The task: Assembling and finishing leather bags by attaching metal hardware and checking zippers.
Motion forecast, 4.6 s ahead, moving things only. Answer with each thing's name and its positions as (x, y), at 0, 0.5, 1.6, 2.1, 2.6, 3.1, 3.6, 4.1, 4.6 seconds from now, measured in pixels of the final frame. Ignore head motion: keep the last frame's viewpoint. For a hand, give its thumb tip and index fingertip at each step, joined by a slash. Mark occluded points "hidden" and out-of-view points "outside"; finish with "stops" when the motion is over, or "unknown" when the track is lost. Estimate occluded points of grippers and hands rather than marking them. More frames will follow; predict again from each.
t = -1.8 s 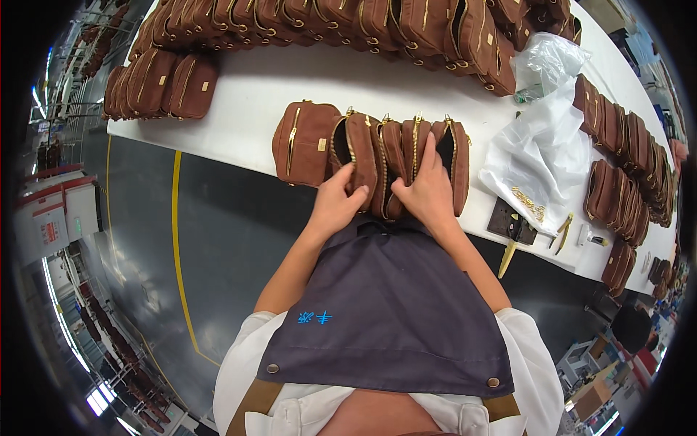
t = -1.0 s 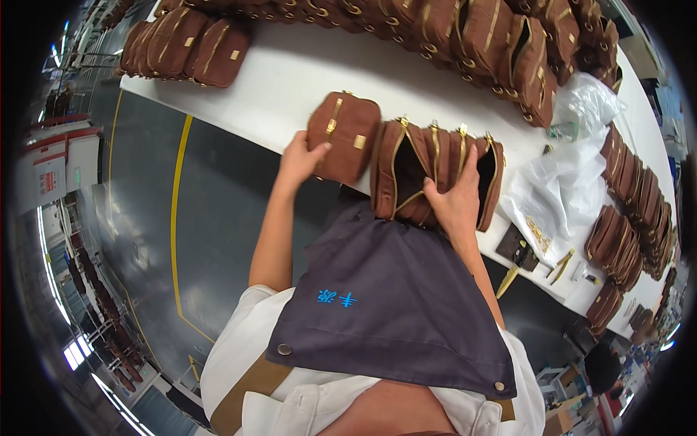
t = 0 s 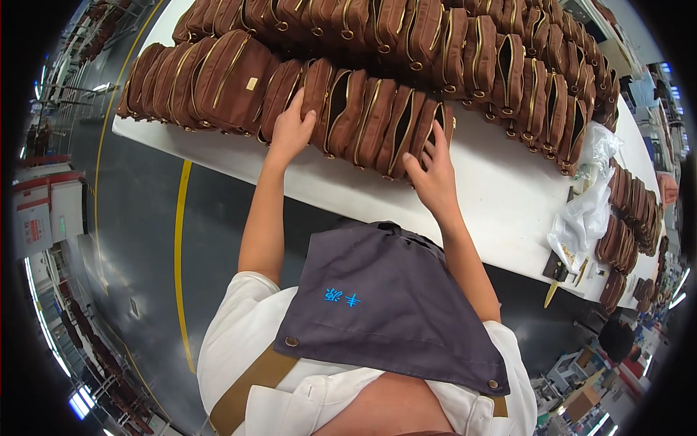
bunch of open brown leather bags: (365, 118) (357, 110) (417, 163) stops
brown leather zip bag: (432, 133) (427, 127) (468, 170) (473, 166) (460, 137) (411, 142) stops
left hand: (309, 111)/(301, 86) (323, 120)/(307, 96) (439, 254)/(450, 253) (452, 188)/(459, 165) (435, 148)/(429, 137) (197, 103)/(195, 98) (210, 88)/(185, 100) (489, 208)/(499, 197) (508, 241)/(519, 228)
right hand: (405, 156)/(435, 122) (377, 149)/(386, 109) outside outside outside outside/(584, 433) (577, 421)/(585, 421) (591, 377)/(588, 378) (611, 294)/(616, 296)

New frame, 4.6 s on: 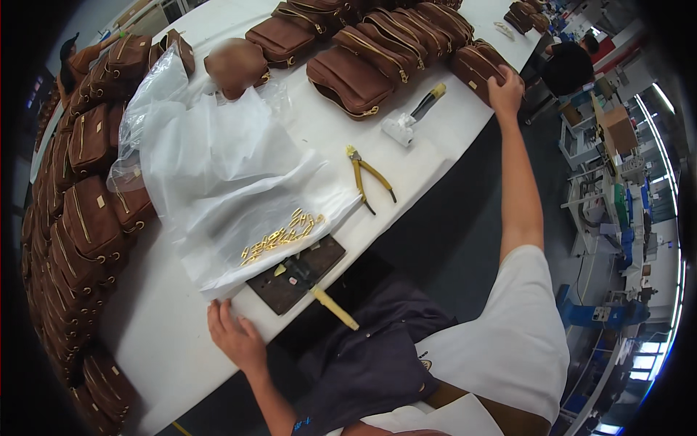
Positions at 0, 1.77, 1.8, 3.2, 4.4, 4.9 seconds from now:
small bunch of brown leather bags: (479, 72) (430, 103) (433, 103) (437, 120) stops
brown leather bag with gold zipper: (501, 65) (458, 103) (461, 103) (384, 316) (334, 329) (334, 325)
left hand: (239, 321)/(223, 302) (229, 313)/(219, 302) (230, 312)/(220, 302) (357, 319)/(352, 315) (315, 332)/(308, 324) (334, 318)/(325, 315)
right hand: (492, 77)/(500, 66) (436, 94)/(448, 80) (438, 93)/(449, 77) (386, 294)/(381, 283) (369, 257)/(362, 259) (297, 191)/(294, 185)

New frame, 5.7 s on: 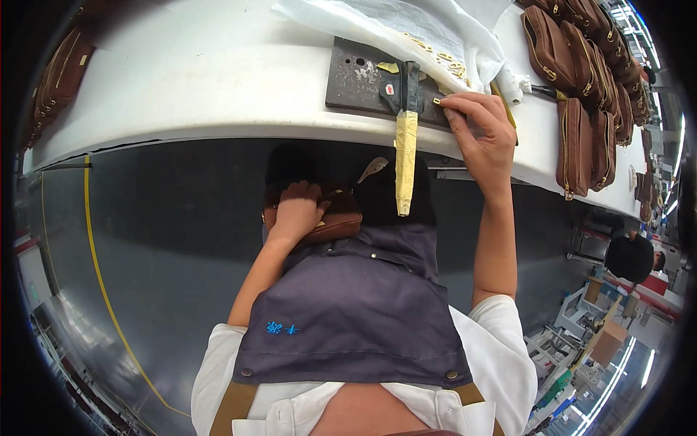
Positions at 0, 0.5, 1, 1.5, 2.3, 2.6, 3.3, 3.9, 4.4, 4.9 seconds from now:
brown leather bag with gold zipper: (316, 214) (316, 214) (313, 210) (306, 212) (298, 216) (298, 215) (309, 217) stops
gold metal zipper pull: (437, 101) (441, 105) (436, 110) (430, 47) (431, 44) (431, 44) (431, 44) (431, 44) hidden hidden
gold metal zipper pull: hidden hidden hidden hidden (429, 61) (430, 59) (438, 45) hidden hidden hidden
right hand: (450, 110)/(448, 98) (459, 116)/(461, 104) (450, 110)/(454, 104) (442, 47)/(440, 43) (443, 63)/(442, 57) (444, 58)/(444, 54) (458, 39)/(451, 36) (438, 51)/(440, 45) (436, 50)/(433, 43) (460, 56)/(456, 50)

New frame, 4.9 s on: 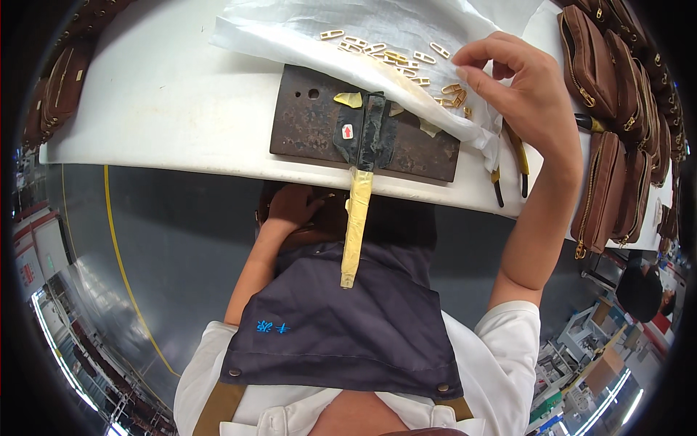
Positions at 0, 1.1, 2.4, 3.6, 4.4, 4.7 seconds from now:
right hand: (468, 69)/(464, 59) (449, 33)/(447, 27) (459, 57)/(454, 48) (457, 68)/(455, 57) (440, 77)/(446, 69) (447, 75)/(452, 69)

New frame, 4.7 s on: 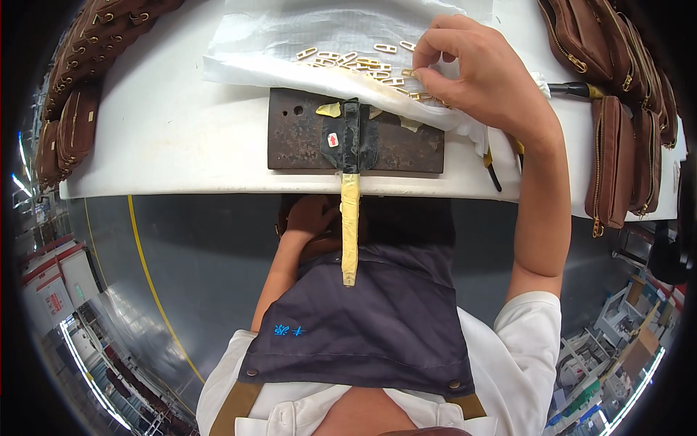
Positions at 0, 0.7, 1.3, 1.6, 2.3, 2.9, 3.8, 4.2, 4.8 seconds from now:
brown leather bag with gold zipper: (316, 229) (316, 228) (317, 226) (319, 226) (330, 223) stops
gold metal zipper pull: hidden hidden hidden hidden hidden (423, 59) (395, 20) (350, 18) (350, 18)
right hand: (426, 70)/(430, 63) (457, 84)/(449, 72) (452, 86)/(450, 78) (439, 54)/(443, 50) (436, 45)/(441, 43) (443, 48)/(441, 39) (416, 19)/(418, 11) (424, 8)/outside (432, 47)/(430, 41)

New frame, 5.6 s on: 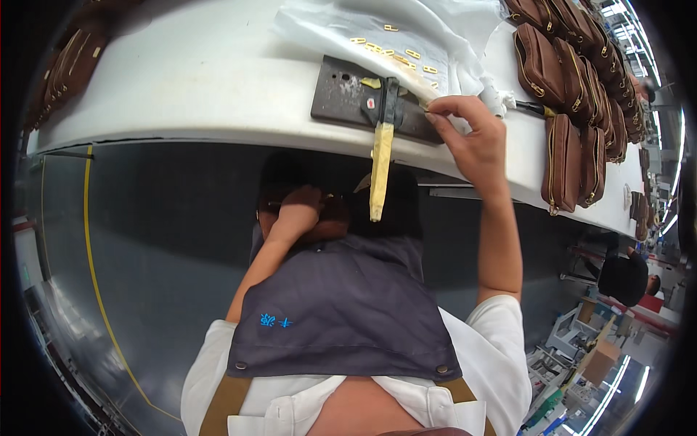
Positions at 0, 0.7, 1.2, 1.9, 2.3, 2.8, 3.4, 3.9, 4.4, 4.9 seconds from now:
brown leather bag with gold zipper: (305, 216) (304, 215) (304, 216) (303, 216) (302, 217) (309, 214) (286, 231) (288, 235) (285, 232) (294, 229)
gold metal zipper pull: (426, 108) (425, 120) (422, 120) (426, 125) (425, 126) (409, 193) (340, 220) (331, 217) stops
left hand: (322, 208)/(316, 203) (320, 206)/(315, 201) (321, 206)/(315, 201) (321, 207)/(316, 201) (321, 207)/(317, 200) (327, 212)/(316, 208) (328, 227)/(313, 220) (325, 222)/(311, 205) (326, 223)/(315, 206) (333, 226)/(331, 212)
right hand: (432, 115)/(431, 104) (440, 127)/(441, 116) (432, 121)/(434, 115) (442, 131)/(443, 123) (431, 139)/(435, 119) (419, 185)/(419, 178) (347, 224)/(346, 214) (340, 216)/(338, 208) (338, 214)/(336, 211) (337, 220)/(339, 210)

